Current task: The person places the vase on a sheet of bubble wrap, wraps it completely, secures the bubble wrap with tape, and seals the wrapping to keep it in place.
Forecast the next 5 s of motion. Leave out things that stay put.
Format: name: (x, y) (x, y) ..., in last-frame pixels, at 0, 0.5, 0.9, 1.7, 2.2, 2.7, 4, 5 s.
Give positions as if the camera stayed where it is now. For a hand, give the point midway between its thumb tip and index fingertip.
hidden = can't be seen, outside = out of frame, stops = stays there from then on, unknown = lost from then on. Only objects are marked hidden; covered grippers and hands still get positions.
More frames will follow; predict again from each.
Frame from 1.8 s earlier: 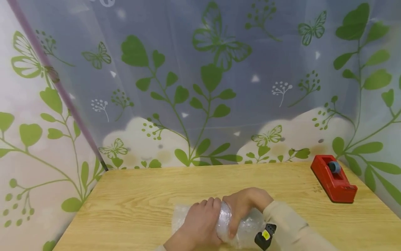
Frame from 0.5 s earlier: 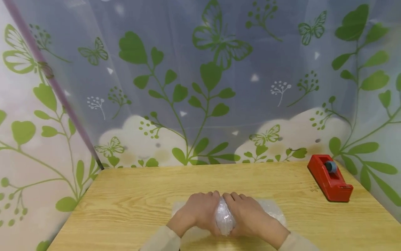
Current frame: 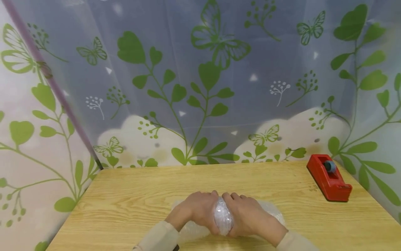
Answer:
right hand: (223, 212) (224, 216) (224, 218) (223, 215) (221, 220) (221, 219) (224, 208) (221, 212)

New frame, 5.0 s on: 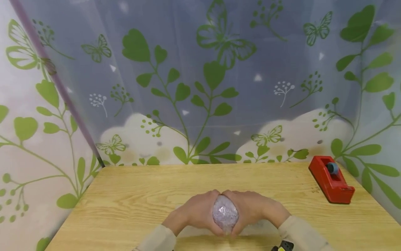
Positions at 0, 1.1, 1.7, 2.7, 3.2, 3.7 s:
right hand: (223, 211) (226, 214) (227, 211) (276, 176) (345, 177) (337, 181)

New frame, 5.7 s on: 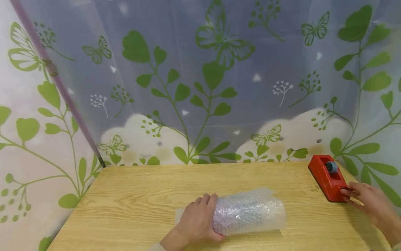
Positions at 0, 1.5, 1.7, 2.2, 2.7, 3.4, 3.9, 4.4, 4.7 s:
right hand: (339, 181) (339, 191) (340, 191) (339, 191) stops

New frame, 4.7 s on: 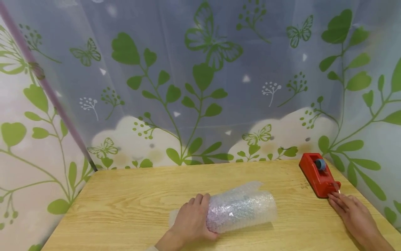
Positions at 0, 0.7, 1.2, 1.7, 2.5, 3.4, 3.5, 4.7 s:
right hand: (333, 193) (328, 185) (326, 185) (327, 186) (329, 190) (328, 190) (328, 191) (347, 183)

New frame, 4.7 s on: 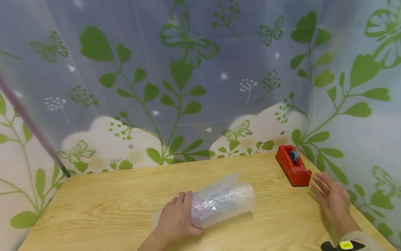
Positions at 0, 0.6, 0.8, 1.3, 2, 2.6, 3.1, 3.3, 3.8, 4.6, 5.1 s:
strip of clear tape: hidden hidden hidden (306, 175) (306, 176) (307, 182) (278, 178) (258, 181) (204, 188) (196, 206) (197, 205)
right hand: (316, 172) (304, 172) (306, 172) (308, 177) (309, 177) (310, 182) (282, 177) (266, 183) (208, 186) (198, 204) (204, 214)

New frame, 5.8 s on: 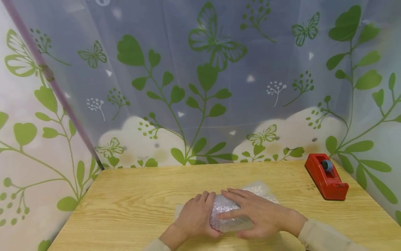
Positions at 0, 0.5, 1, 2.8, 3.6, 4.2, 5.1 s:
strip of clear tape: (220, 208) (222, 208) (227, 215) hidden (224, 213) (224, 219) (227, 219)

